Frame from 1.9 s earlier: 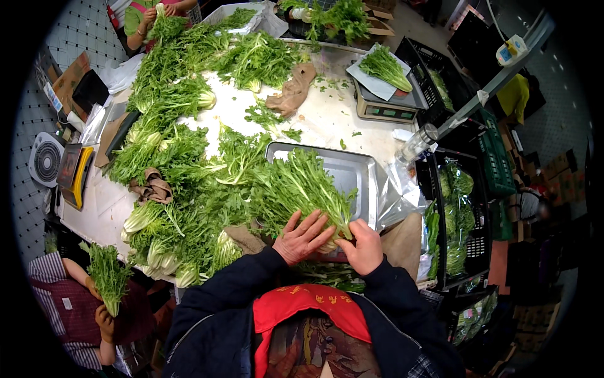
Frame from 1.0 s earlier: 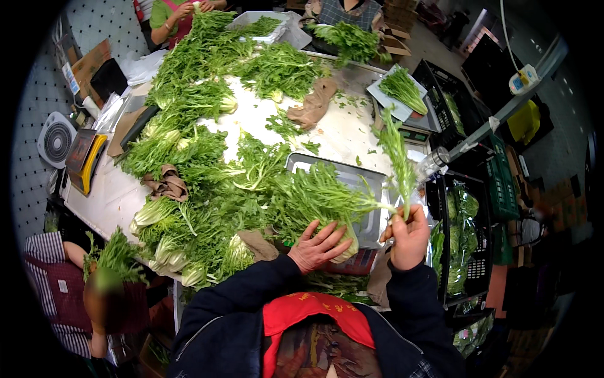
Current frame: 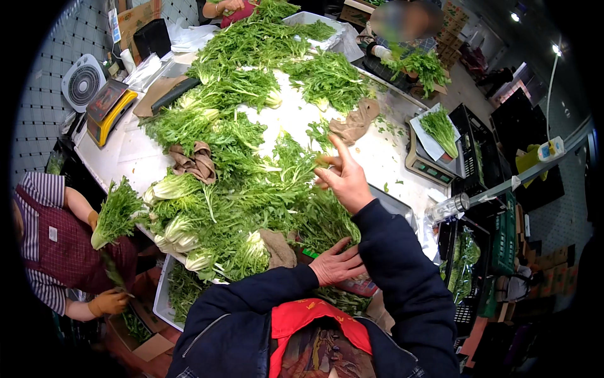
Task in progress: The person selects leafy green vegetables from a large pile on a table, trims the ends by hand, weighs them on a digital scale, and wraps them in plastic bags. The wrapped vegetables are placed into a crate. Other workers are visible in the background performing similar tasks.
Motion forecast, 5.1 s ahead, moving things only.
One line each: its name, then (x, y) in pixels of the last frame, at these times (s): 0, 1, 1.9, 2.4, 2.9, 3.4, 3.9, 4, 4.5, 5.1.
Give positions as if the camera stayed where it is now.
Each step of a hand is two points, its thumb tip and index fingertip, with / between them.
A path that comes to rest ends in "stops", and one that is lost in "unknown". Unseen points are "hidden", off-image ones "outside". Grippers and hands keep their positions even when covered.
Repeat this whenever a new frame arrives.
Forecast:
bunch of frilly green endive: (326, 222) (319, 237) (286, 254) (221, 251) (247, 262) (254, 259) (256, 259) (256, 259) (258, 265) (257, 276)
loose endive leaf: hidden hidden (329, 222) (329, 192) (318, 179) hidden hidden hidden hidden hidden
left hand: (350, 272)/(367, 265) (295, 213)/(310, 194) (284, 256)/(294, 201) (160, 247)/(210, 201) (226, 224)/(247, 216) (233, 259)/(253, 210) (236, 250)/(262, 208) (236, 252)/(264, 212) (232, 254)/(262, 214) (228, 266)/(261, 228)
right hand: (322, 171)/(320, 159) (394, 230)/(388, 228) (344, 219)/(350, 219) (367, 161)/(369, 156) (342, 135)/(346, 132) (275, 231)/(280, 225) (296, 204)/(293, 202) (306, 193)/(302, 191) (279, 231)/(280, 223) (273, 250)/(279, 238)

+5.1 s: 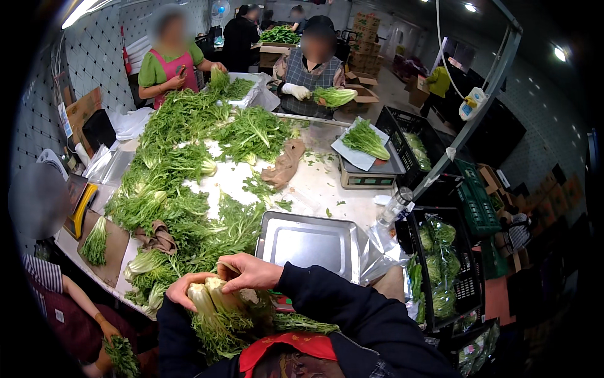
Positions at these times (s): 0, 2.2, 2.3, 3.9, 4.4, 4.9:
bunch of frilly green endive: (222, 317) (230, 276) (231, 275) (262, 272) (253, 272) (193, 277)
brown wrapping sheet: (389, 283) (389, 283) (389, 283) (383, 306) (423, 266) (325, 240)
left hand: (198, 313)/(217, 278) (194, 272)/(197, 244) (193, 270)/(198, 243) (225, 261)/(235, 237) (216, 264)/(224, 240) (151, 278)/(159, 253)
right hand: (223, 291)/(226, 281) (269, 303)/(270, 265) (274, 302)/(273, 269) (385, 274)/(394, 264) (432, 223)/(435, 221) (308, 276)/(300, 267)

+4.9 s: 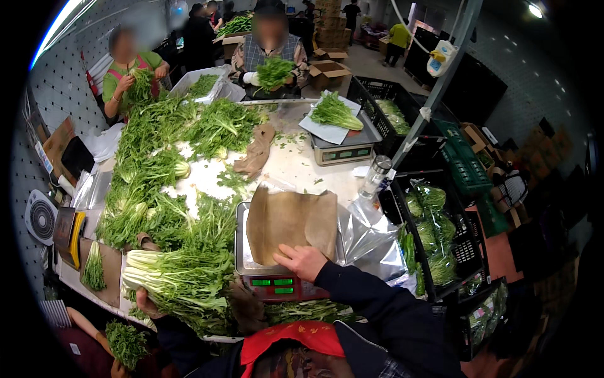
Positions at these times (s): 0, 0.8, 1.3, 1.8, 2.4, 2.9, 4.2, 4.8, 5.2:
bunch of frilly green endive: (179, 282) (275, 253) (301, 235) (299, 235) (298, 237) (304, 242) (303, 243) (300, 242) (306, 254)
brown wrapping sheet: (293, 225) (312, 223) (324, 219) (324, 224) (325, 225) (324, 224) (321, 226) (275, 232) (290, 238)
left hand: (141, 290)/(144, 264) (256, 222)/(265, 214) (296, 202)/(302, 203) (302, 199)/(296, 205) (293, 199)/(288, 199) (309, 215)/(291, 201) (286, 206)/(277, 205) (246, 212)/(240, 213) (303, 224)/(300, 223)
right hand: (290, 263)/(280, 255) (350, 238)/(364, 219) (344, 239)/(344, 231) (348, 240)/(348, 233) (322, 275)/(327, 269) (333, 278)/(332, 277) (352, 234)/(361, 225) (334, 228)/(336, 219) (313, 238)/(310, 223)

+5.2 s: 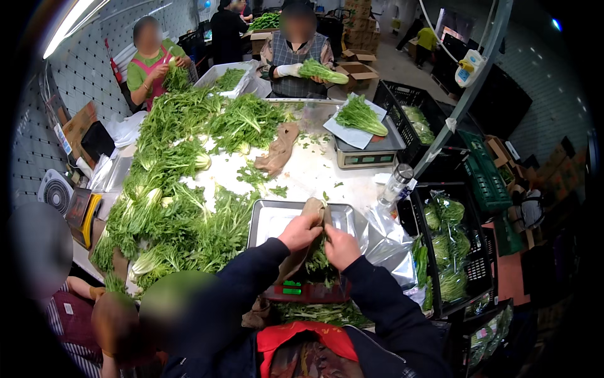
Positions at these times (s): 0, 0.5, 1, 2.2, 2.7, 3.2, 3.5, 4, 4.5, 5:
bunch of frilly green endive: (319, 257) (322, 268) (324, 278) (340, 220) (485, 286) (474, 298) (468, 304) (391, 287) (390, 280) (385, 269)
brown wrapping sheet: (304, 241) (314, 238) (321, 240) (335, 258) (451, 308) (443, 325) (439, 322) (398, 315) (399, 309) (396, 302)
clear plastic bag: (387, 246) (387, 246) (387, 246) (387, 246) (387, 246) (385, 256) (384, 254) (389, 250) (408, 253) (411, 249)
left hand: (319, 227)/(316, 226) (331, 227)/(329, 225) (329, 233)/(332, 229) (331, 255)/(316, 216) (379, 289)/(377, 284) (372, 287)/(369, 282) (370, 282)/(368, 280) (383, 275)/(380, 274) (394, 275)/(390, 274) (399, 296)/(399, 293)
right hand: (328, 242)/(326, 226) (322, 255)/(324, 254) (325, 252)/(336, 244) (349, 273)/(356, 252) (453, 320)/(465, 310) (445, 336)/(455, 329) (442, 334)/(452, 325) (402, 330)/(423, 306) (401, 324)/(431, 298) (396, 310)/(428, 285)

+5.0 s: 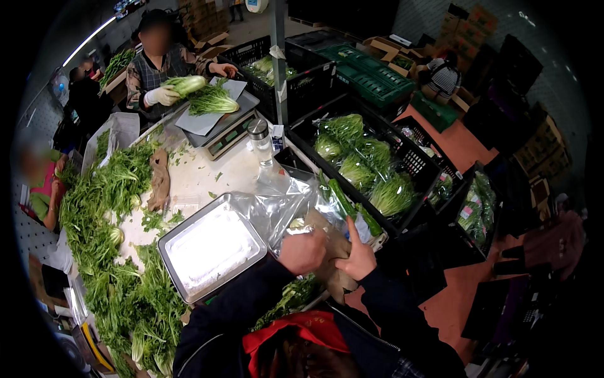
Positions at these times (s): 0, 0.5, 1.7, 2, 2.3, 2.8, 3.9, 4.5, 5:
bunch of frilly green endive: (300, 228) (310, 211) (268, 201) (219, 231) (195, 236) (199, 222) (191, 266) hidden hidden
brown wrapping sheet: (330, 253) (334, 241) (292, 244) (253, 243) (219, 243) (236, 256) (215, 266) (239, 268) (236, 270)
clear plastic bag: (283, 206) (294, 215) (257, 228) (230, 225) (202, 236) (208, 225) (193, 242) (213, 236) (217, 250)
left hand: (324, 249)/(322, 246) (269, 226)/(283, 241) (292, 288)/(280, 265) (261, 270)/(256, 259) (264, 278)/(265, 271) (230, 267)/(217, 248) (235, 283)/(234, 275) (230, 292)/(216, 279) (229, 298)/(227, 294)
right hand: (336, 261)/(354, 217) (346, 258)/(357, 234) (307, 256)/(321, 221) (278, 264)/(286, 236) (259, 261)/(266, 209) (250, 262)/(258, 234) (248, 277)/(244, 241) (251, 259)/(250, 245) (247, 260)/(250, 252)

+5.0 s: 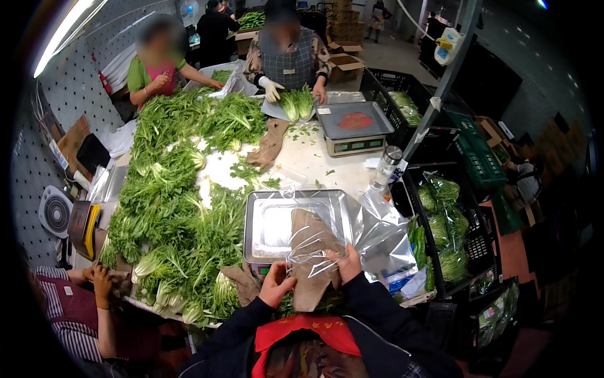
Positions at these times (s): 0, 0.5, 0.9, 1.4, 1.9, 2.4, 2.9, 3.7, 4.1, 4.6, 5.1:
bunch of frilly green endive: hidden hidden (325, 304) (315, 224) (324, 220) (334, 245) (336, 246) (337, 242) (337, 243) (340, 241) (342, 243)
brown wrapping sheet: (313, 257) (302, 272) (303, 276) (286, 227) (291, 208) (308, 241) (307, 240) (312, 242) stops
clear plastic bag: (310, 232) (298, 254) (301, 263) (304, 226) (314, 219) (327, 245) (324, 241) stops
left hand: (292, 277)/(291, 273) (282, 295)/(280, 298) (277, 293)/(276, 297) (247, 204)/(251, 209) (285, 250)/(282, 251) (286, 219)/(281, 216) (288, 201)/(281, 210) (285, 210)/(281, 215) (286, 212)/(282, 219) stops
right hand: (328, 254)/(332, 249) (331, 282)/(338, 279) (340, 286)/(340, 286) (366, 215)/(355, 220) (366, 216)/(359, 219) (374, 265)/(381, 255) (339, 279)/(338, 280) (348, 265)/(354, 265) (345, 268)/(344, 267) (349, 262)/(353, 257) (348, 264)/(349, 263)

